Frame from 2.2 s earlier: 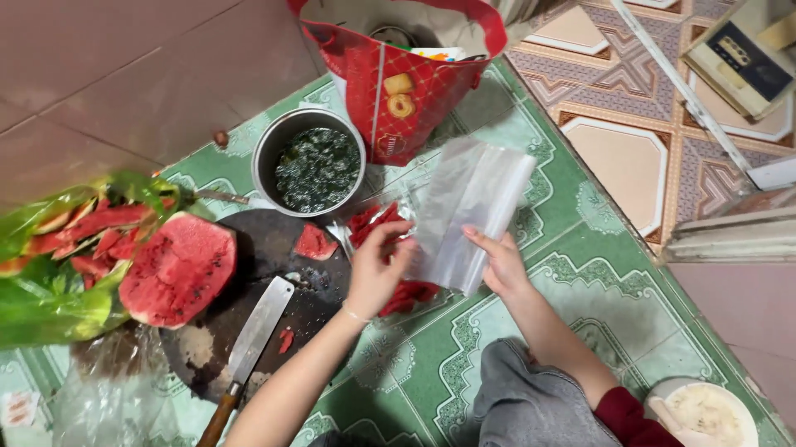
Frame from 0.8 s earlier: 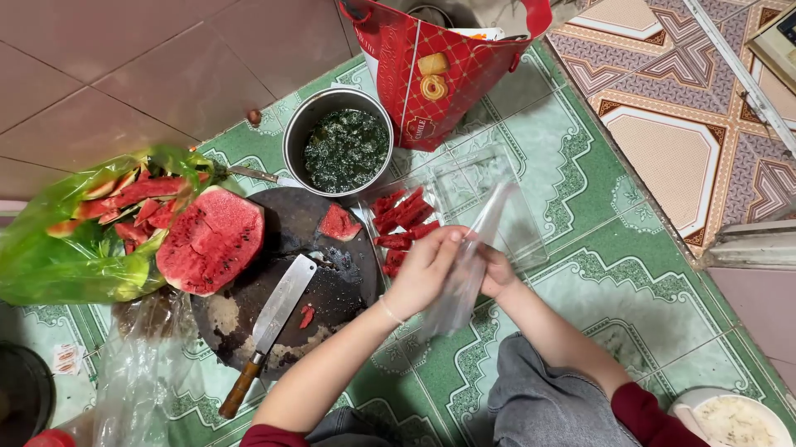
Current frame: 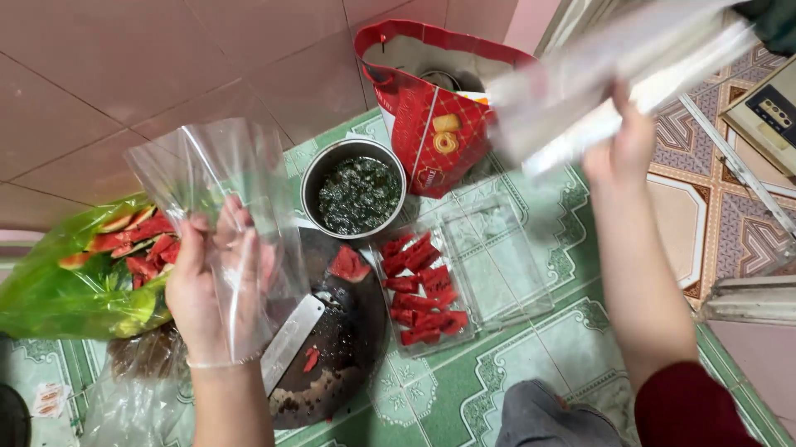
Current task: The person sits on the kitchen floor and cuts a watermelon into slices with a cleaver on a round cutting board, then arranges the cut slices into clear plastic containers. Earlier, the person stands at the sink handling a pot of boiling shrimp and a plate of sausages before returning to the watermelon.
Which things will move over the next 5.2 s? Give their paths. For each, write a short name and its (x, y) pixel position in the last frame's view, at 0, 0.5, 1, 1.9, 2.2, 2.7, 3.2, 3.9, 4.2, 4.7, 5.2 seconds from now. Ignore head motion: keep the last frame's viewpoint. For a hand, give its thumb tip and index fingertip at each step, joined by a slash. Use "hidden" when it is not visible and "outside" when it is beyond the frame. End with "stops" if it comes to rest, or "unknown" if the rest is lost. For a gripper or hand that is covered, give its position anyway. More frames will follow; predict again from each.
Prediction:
stack of clear plastic bags: (616, 84) (426, 70) hidden hidden hidden hidden hidden hidden hidden hidden hidden
single clear plastic bag: (218, 223) (289, 287) (633, 383) (514, 258) (510, 260) (513, 261) (515, 260) (508, 255) (502, 254) (502, 253) (508, 258)
left hand: (179, 226)/(201, 225) (254, 259)/(276, 256) (611, 361)/(638, 365) (496, 218)/(484, 203) (492, 226)/(484, 202) (487, 216)/(508, 199) (485, 218)/(482, 210) (485, 215)/(493, 202) (486, 220)/(481, 211) (505, 247)/(503, 229) (508, 242)/(517, 225)
right hand: (623, 85)/(619, 60) (459, 91)/(502, 27) (580, 319)/(504, 272) (562, 305)/(570, 290) (559, 327)/(564, 328) (545, 337)/(562, 332) (544, 309)/(585, 290) (510, 296)/(518, 276) (503, 308)/(513, 250) (501, 313)/(512, 263) (499, 328)/(510, 265)

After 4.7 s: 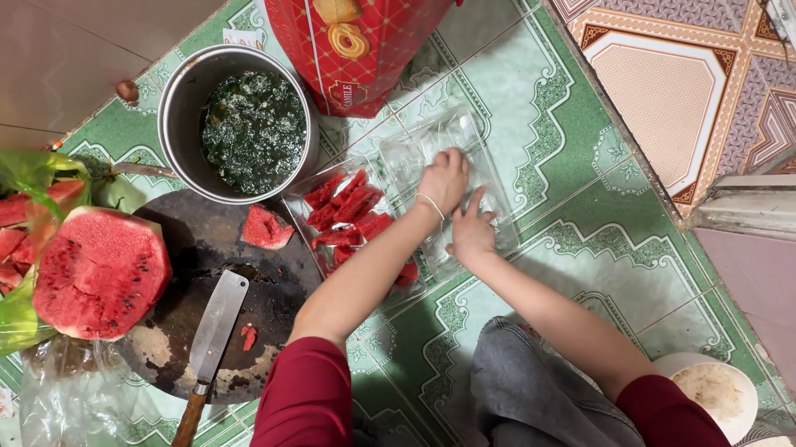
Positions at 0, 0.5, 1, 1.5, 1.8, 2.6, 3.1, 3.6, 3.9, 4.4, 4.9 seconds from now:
single clear plastic bag: (448, 184) (455, 189) (457, 190) (457, 191) (456, 191) (441, 182) (440, 181) (435, 185) (437, 184) (441, 179) (431, 175)
left hand: (451, 176)/(448, 155) (454, 169)/(464, 148) (449, 158)/(459, 138) (453, 157)/(472, 131) (450, 159)/(451, 152) (427, 233)/(426, 227) (436, 226)/(426, 208) (412, 182)/(398, 164) (402, 189)/(409, 145) (422, 210)/(414, 193) (390, 239)/(388, 221)
right hand: (450, 251)/(460, 194) (448, 268)/(458, 196) (442, 270)/(458, 197) (441, 269)/(457, 199) (441, 269)/(457, 199) (441, 256)/(460, 202) (470, 220)/(476, 212) (450, 169)/(434, 142) (453, 171)/(435, 131) (485, 202)/(483, 185) (448, 200)/(437, 179)

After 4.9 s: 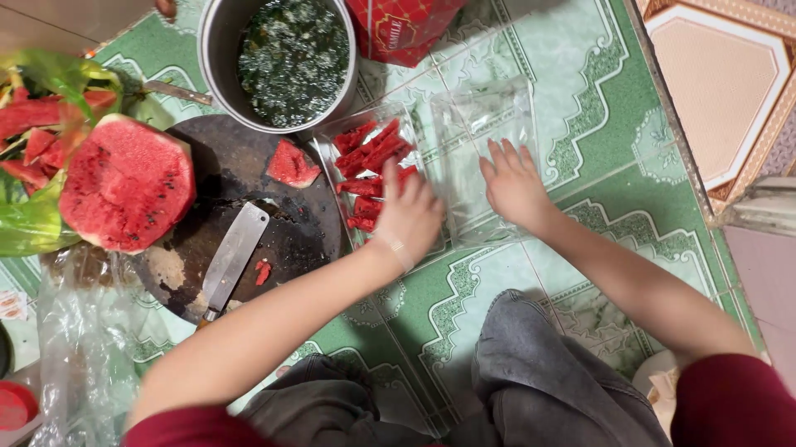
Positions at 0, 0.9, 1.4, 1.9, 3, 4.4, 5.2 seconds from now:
single clear plastic bag: (483, 155) (501, 144) stops
cleaver with wooden handle: (233, 261) (264, 240) (268, 258) (209, 285) (213, 262) (153, 324) (193, 269)
large watermelon chunk: (127, 184) (127, 184) (127, 184) (160, 167) (255, 222) (194, 271) (202, 259)
small watermelon piece: (292, 164) (292, 164) (293, 136) (332, 142) stops
left hand: (429, 218)/(430, 198) (252, 306)/(238, 267) (253, 321)/(238, 290) (213, 307)/(212, 296) (296, 299)/(291, 293) (208, 362)/(149, 344) outside
right hand: (492, 184)/(485, 159) (392, 233)/(384, 222) (279, 145)/(273, 126) (268, 105)/(272, 108) (312, 140)/(313, 137) (262, 208)/(272, 193) (276, 198)/(283, 185)

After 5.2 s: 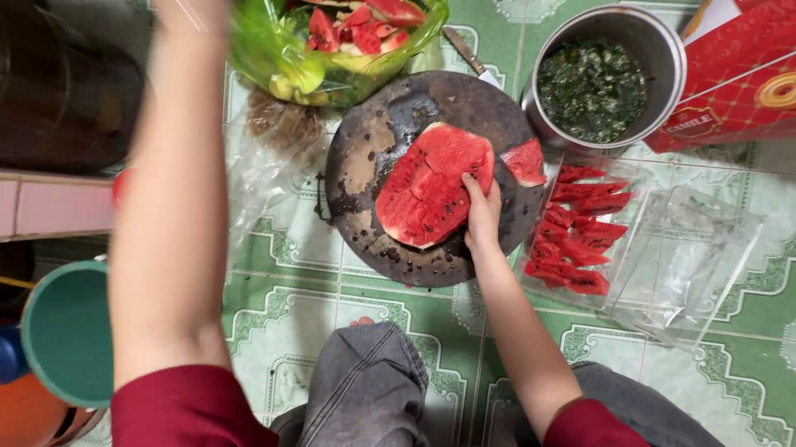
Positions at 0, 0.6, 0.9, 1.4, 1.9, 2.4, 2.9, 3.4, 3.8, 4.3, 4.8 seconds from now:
cleaver with wooden handle: (401, 185) (437, 171) (446, 167) (432, 171) (409, 199) (405, 189) (467, 167) (475, 153) (446, 188) (425, 205) (429, 179)
large watermelon chunk: (434, 185) (439, 177) (442, 175) (441, 178) (441, 179) (455, 189) (462, 188) (464, 184) (461, 186) (465, 194) (464, 198)
left hand: (272, 3)/(270, 23) (407, 245)/(412, 207) (421, 234)/(430, 196) (414, 224)/(417, 191) (383, 263)/(386, 230) (376, 269)/(374, 234) (430, 243)/(437, 205) (446, 216)/(452, 180) (414, 259)/(421, 222) (395, 266)/(398, 235) (392, 253)/(395, 216)
right hand: (470, 172)/(474, 165) (450, 185)/(484, 170) (448, 186)/(482, 171) (451, 184)/(482, 178) (453, 184)/(483, 181) (475, 186)/(483, 181) (484, 184)/(491, 180) (485, 184)/(491, 179) (482, 187)/(491, 181) (486, 190)/(492, 185) (500, 187)/(496, 180)

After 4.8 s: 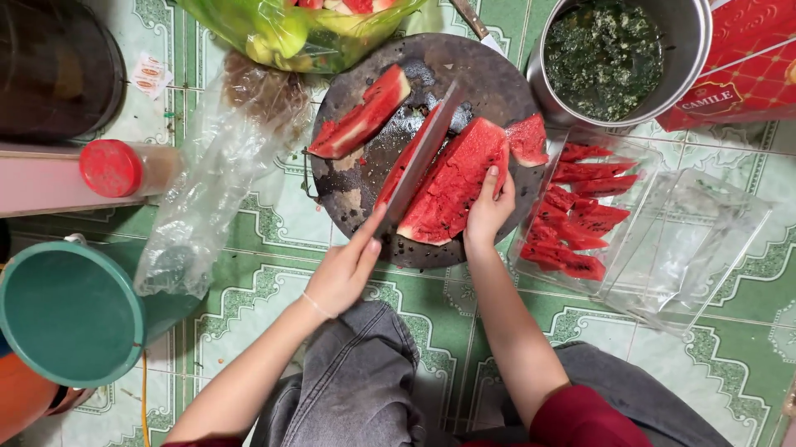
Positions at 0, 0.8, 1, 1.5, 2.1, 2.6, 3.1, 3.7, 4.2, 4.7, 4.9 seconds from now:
cleaver with wooden handle: (418, 165) (395, 167) (396, 167) (400, 166) (412, 145) (397, 149) (403, 143) (390, 178) (387, 179) (386, 214) (390, 218)
large watermelon chunk: (458, 183) (454, 179) (432, 173) (434, 176) (430, 177) (418, 170) (421, 171) (420, 172) (422, 172) (426, 172) (432, 174)
long watermelon slice: (404, 161) (393, 142) (385, 138) stops
left hand: (377, 245)/(381, 205) (365, 230)/(369, 201) (365, 232)/(368, 205) (365, 240)/(369, 207) (389, 235)/(383, 191) (370, 229)/(367, 190) (375, 215)/(377, 179) (359, 228)/(367, 196) (354, 261)/(358, 223) (361, 279)/(364, 242) (377, 268)/(378, 238)
right hand: (496, 171)/(493, 162) (497, 169)/(484, 165) (474, 163)/(463, 159) (476, 165)/(471, 162) (454, 156)/(455, 156) (434, 158)/(444, 160) (441, 157)/(442, 152) (441, 157)/(449, 155) (407, 226)/(398, 243) (412, 224)/(399, 242) (415, 226)/(401, 238)

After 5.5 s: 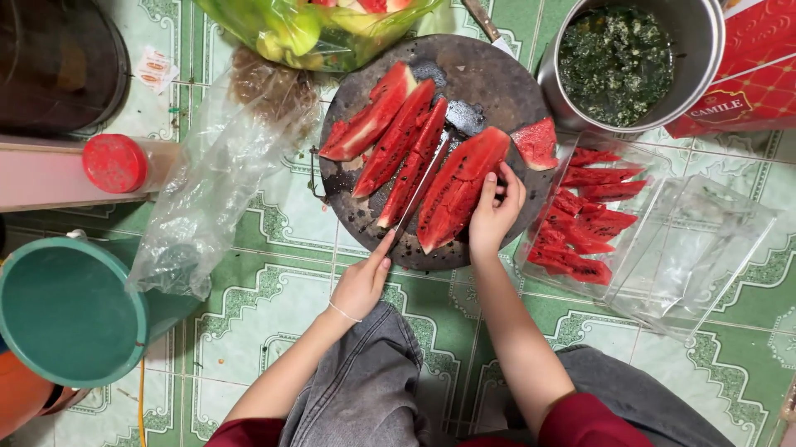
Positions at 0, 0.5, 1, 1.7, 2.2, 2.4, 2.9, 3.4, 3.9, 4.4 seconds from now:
cleaver with wooden handle: (420, 184) (474, 169) (473, 171) (469, 169) (475, 163) (473, 161) (457, 187) (432, 219) (441, 194) (446, 186)
large watermelon chunk: (463, 189) (464, 184) (465, 182) (459, 180) (458, 178) (459, 178) (459, 181) (455, 184) (450, 161) (450, 161)
left hand: (388, 261)/(391, 229) (434, 256)/(441, 217) (430, 257)/(438, 218) (427, 257)/(436, 217) (437, 249)/(443, 209) (439, 242)/(443, 204) (426, 257)/(430, 218) (397, 295)/(402, 260) (405, 264)/(408, 235) (409, 257)/(412, 225)
right hand: (491, 175)/(501, 165) (494, 161)/(509, 143) (494, 161)/(509, 143) (488, 157)/(503, 140) (487, 157)/(499, 139) (487, 157)/(499, 140) (484, 177)/(501, 155) (461, 205)/(482, 180) (423, 224)/(473, 202) (430, 219)/(476, 201)

